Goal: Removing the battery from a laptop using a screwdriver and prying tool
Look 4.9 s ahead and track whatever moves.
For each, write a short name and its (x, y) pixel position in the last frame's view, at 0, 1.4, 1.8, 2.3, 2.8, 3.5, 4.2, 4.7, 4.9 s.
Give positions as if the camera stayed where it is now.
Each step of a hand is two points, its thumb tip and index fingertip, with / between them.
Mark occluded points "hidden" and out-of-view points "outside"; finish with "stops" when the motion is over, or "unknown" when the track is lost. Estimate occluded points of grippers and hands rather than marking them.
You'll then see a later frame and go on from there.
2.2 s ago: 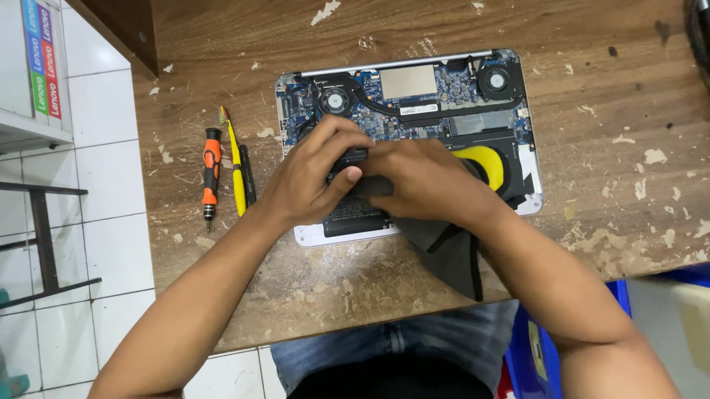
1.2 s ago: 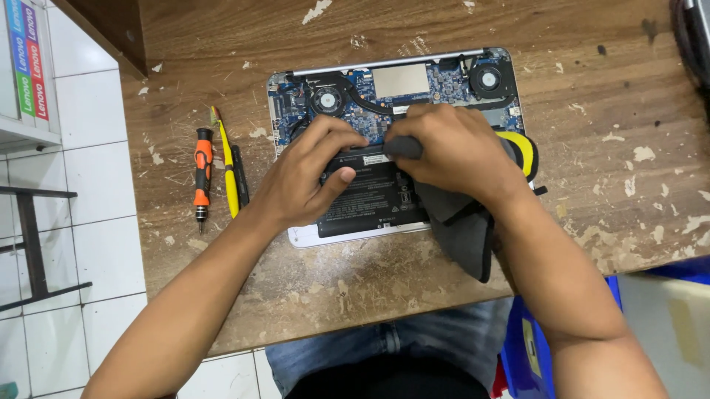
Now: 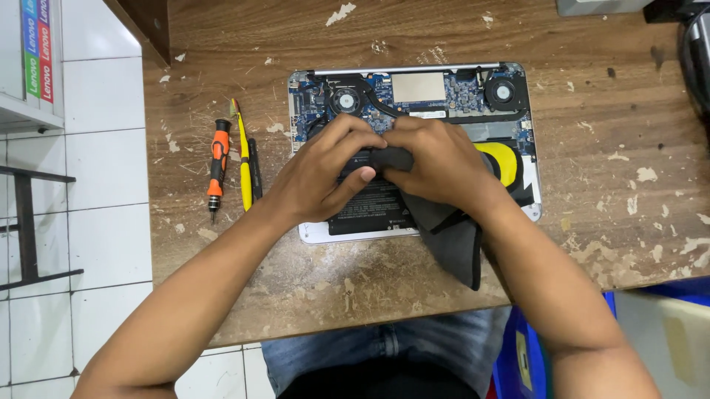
gray and yellow cleaning cloth: (446, 211) (437, 215) (446, 211) (429, 219) (438, 213) (457, 206) (440, 218) (433, 220) (434, 218)
right hand: (386, 170)/(383, 154) (380, 166)/(377, 152) (390, 166)/(385, 150) (370, 174)/(358, 157) (388, 172)/(377, 153) (399, 167)/(395, 150) (385, 174)/(388, 153) stops

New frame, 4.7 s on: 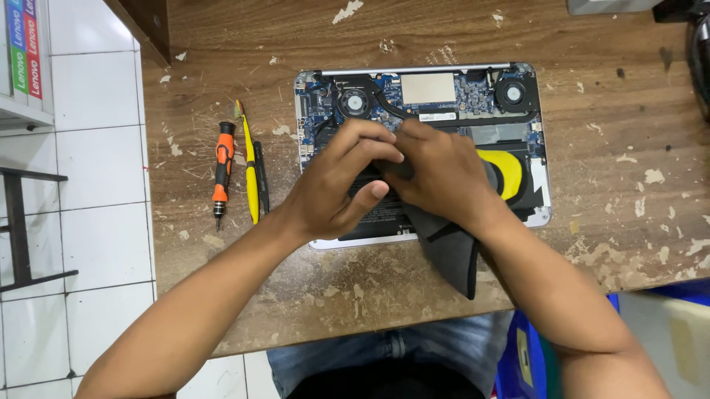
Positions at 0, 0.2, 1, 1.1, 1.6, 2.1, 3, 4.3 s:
gray and yellow cleaning cloth: (444, 224) (445, 222) (439, 226) (436, 226) (440, 226) (466, 238) (446, 258) (454, 240)
right hand: (392, 177)/(395, 157) (389, 176)/(397, 157) (383, 179)/(390, 159) (382, 177)/(388, 157) (380, 187)/(380, 165) (406, 231)/(379, 222) (385, 251)/(363, 242) (393, 222)/(379, 207)

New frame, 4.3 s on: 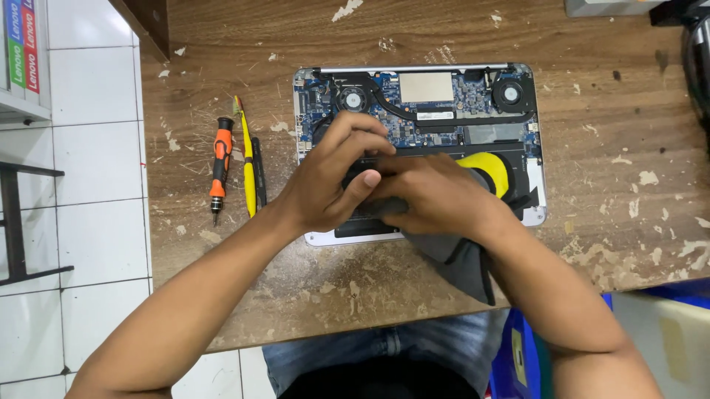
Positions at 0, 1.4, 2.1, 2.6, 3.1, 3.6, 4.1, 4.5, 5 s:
gray and yellow cleaning cloth: (449, 238) (464, 227) (463, 228) (452, 231) (447, 237) (441, 240) (448, 241) (450, 226) (452, 235)
right hand: (389, 220)/(376, 205) (403, 212)/(387, 197) (392, 213)/(386, 197) (384, 204)/(376, 183) (380, 209)/(381, 190) (377, 207)/(373, 191) (379, 216)/(373, 201) (388, 191)/(388, 172) (383, 208)/(378, 189)

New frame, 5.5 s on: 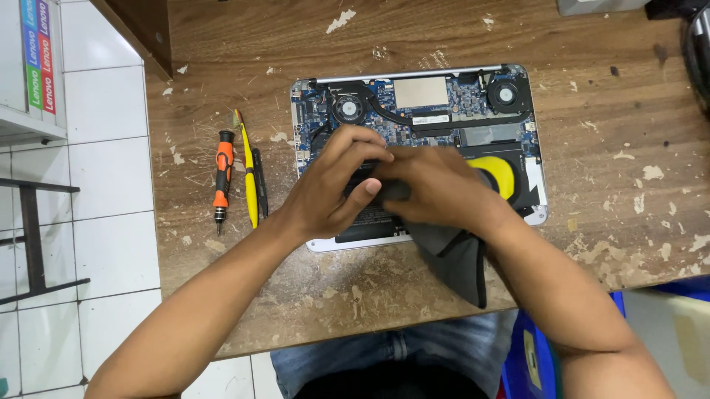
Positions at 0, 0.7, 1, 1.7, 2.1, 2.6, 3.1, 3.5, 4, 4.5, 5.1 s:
gray and yellow cleaning cloth: (449, 232) (451, 234) (456, 223) (447, 241) (450, 245) (448, 252) (448, 252) (447, 248) (447, 250) (449, 249) (446, 256)
right hand: (384, 203)/(381, 185) (386, 209)/(382, 189) (393, 190)/(392, 170) (381, 219)/(371, 197) (382, 224)/(375, 206) (379, 240)/(369, 223) (379, 237)/(373, 223) (379, 227)/(376, 211) (375, 229)/(376, 213) (381, 233)/(371, 221) (382, 248)/(367, 240)

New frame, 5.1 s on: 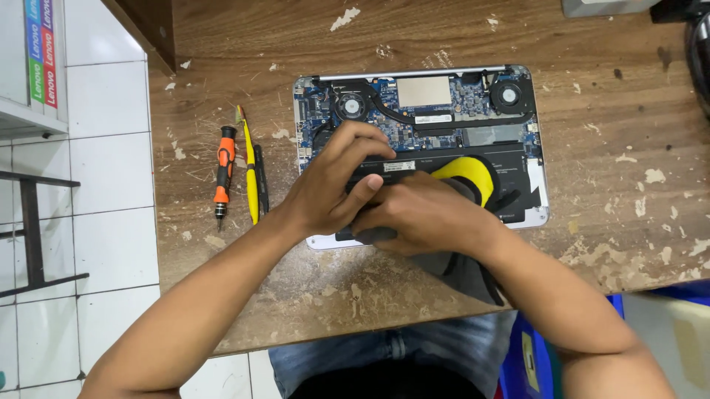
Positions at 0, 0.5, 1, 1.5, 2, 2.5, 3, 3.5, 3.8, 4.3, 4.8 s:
gray and yellow cleaning cloth: (446, 255) (460, 251) (465, 240) (468, 242) (475, 237) (474, 230) (473, 224) (454, 232) (460, 230) (470, 231) (474, 229)
right hand: (382, 246)/(367, 238) (389, 248)/(370, 237) (399, 234)/(380, 222) (409, 241)/(391, 231) (413, 231)/(389, 223) (411, 218)/(388, 205) (408, 208)/(392, 191) (392, 213)/(381, 194) (400, 216)/(383, 202) (405, 216)/(389, 206) (413, 222)/(391, 212)

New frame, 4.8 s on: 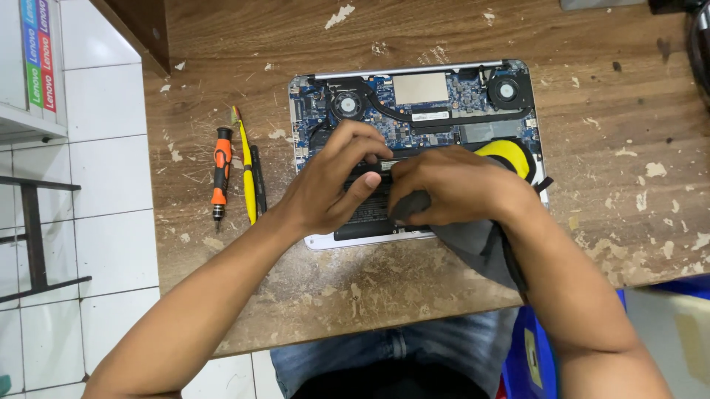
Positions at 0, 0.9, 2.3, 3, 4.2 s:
gray and yellow cleaning cloth: (473, 227) (478, 233) (438, 233) (464, 216) (488, 218)
left hand: (375, 175)/(390, 157) (376, 176)/(390, 157) (370, 171)/(388, 143) (368, 173)/(388, 147) (402, 208)/(405, 162)
right hand: (411, 221)/(389, 211) (426, 229)/(404, 224) (369, 196)/(368, 179) (398, 195)/(382, 178) (418, 211)/(403, 202)

